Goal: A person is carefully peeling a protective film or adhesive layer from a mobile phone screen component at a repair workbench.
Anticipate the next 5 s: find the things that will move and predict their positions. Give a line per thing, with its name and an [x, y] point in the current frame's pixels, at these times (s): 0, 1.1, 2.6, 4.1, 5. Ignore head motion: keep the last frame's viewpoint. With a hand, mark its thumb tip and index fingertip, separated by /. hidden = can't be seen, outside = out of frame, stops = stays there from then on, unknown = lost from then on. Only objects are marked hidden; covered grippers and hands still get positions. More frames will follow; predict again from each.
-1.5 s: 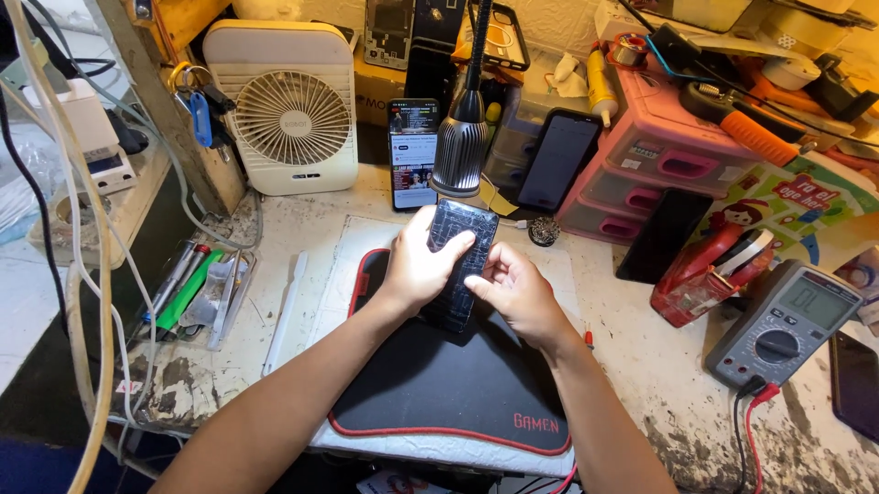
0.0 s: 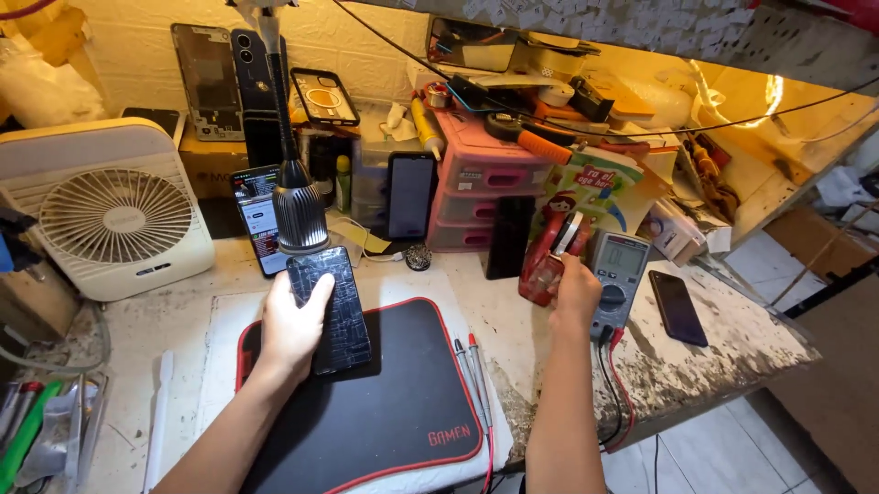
black phone screen with patterned protective film: [331, 310] [333, 308] [319, 281] [323, 289] [325, 290]
left hand: [332, 274]/[321, 275] [334, 271]/[323, 274] [303, 259]/[283, 237] [328, 271]/[288, 237] [330, 272]/[293, 240]
right hand: [562, 260]/[555, 265] [552, 278]/[550, 282] [375, 273]/[366, 277] [353, 292]/[351, 300] [355, 290]/[352, 297]

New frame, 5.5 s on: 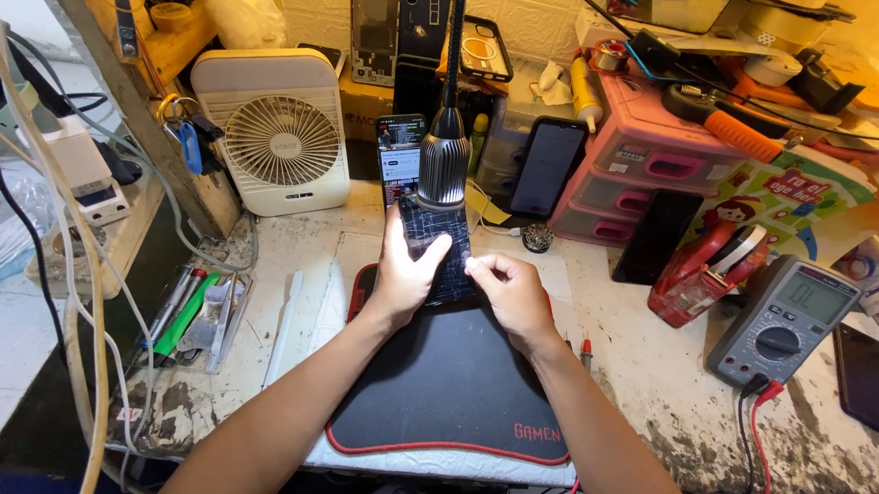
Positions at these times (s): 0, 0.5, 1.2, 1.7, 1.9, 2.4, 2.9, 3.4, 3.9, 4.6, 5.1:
left hand: [449, 237]/[421, 195] [449, 235]/[417, 192] [444, 230]/[415, 192] [449, 234]/[419, 193] [449, 235]/[420, 193] [451, 236]/[426, 197] [449, 233]/[421, 193] [463, 242]/[417, 193] [460, 245]/[408, 195] [461, 253]/[406, 202] [462, 255]/[407, 206]

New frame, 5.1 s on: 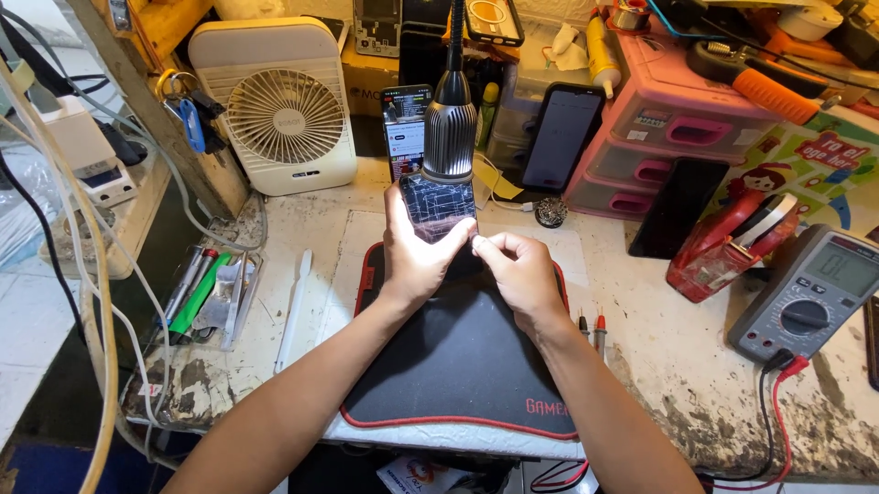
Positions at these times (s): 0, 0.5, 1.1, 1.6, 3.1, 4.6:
black phone screen with patterned protective film: [441, 224] [441, 224] [440, 224] [441, 224] [452, 233] [463, 235]
left hand: [470, 230]/[412, 181] [468, 230]/[411, 180] [468, 232]/[412, 182] [470, 229]/[416, 179] [468, 216]/[439, 170] [464, 223]/[444, 186]
right hand: [473, 239]/[470, 249] [474, 241]/[472, 251] [477, 244]/[474, 253] [477, 246]/[474, 262] [480, 237]/[472, 252] [736, 248]/[726, 257]

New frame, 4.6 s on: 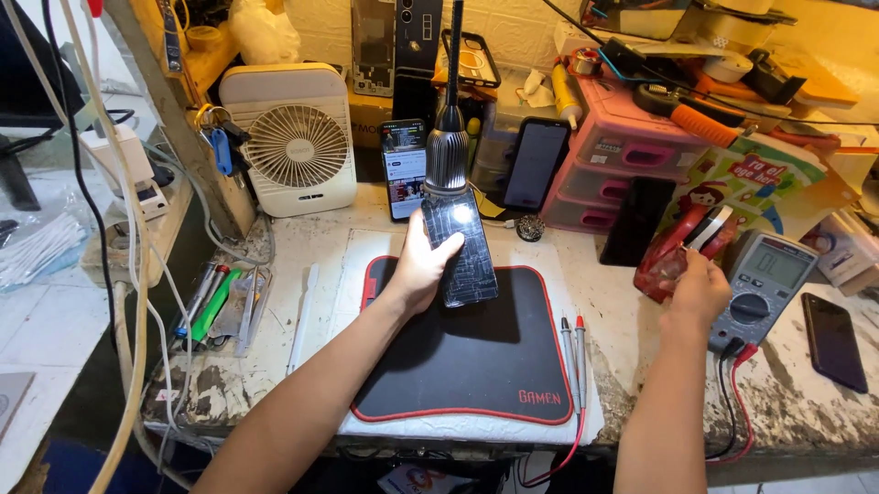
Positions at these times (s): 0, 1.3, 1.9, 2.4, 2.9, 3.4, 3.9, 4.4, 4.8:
black phone screen with patterned protective film: [460, 247] [464, 258] [448, 237] [432, 232] [446, 223] [439, 215] [443, 216] stops
left hand: [461, 235]/[441, 205] [467, 239]/[453, 225] [448, 228]/[421, 194] [431, 219]/[409, 193] [454, 236]/[435, 197] [446, 231]/[423, 188] [453, 234]/[432, 190] [458, 229]/[462, 221] [473, 244]/[472, 235]
right hand: [690, 252]/[683, 260] [674, 276]/[671, 280] [578, 245]/[588, 227] [467, 269]/[462, 219] [477, 263]/[476, 239] [487, 251]/[473, 257] [482, 253]/[473, 256] [472, 265]/[469, 250] [471, 265]/[469, 247]

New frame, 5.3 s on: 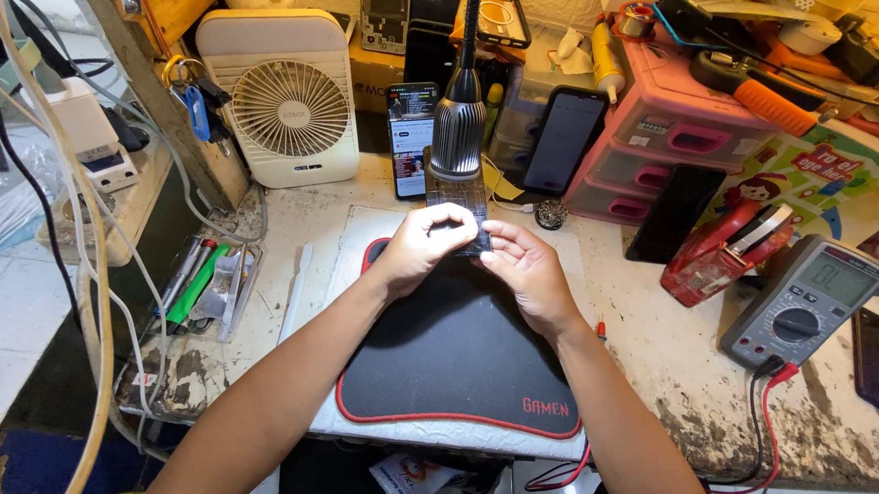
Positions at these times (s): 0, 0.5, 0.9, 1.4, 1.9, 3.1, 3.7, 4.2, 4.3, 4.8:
black phone screen with patterned protective film: [456, 202] [462, 191] [462, 191] [467, 187] [494, 200] [504, 191] [494, 199] stops
left hand: [478, 231]/[480, 225] [488, 236]/[489, 234] [487, 230]/[490, 231] [482, 229]/[482, 229] [491, 249]/[492, 250] stops
right hand: [482, 256]/[486, 218] [493, 249]/[501, 211] [495, 247]/[503, 210] [496, 251]/[507, 210] [506, 243]/[491, 223] [507, 240]/[499, 217] [500, 246]/[492, 222] stops

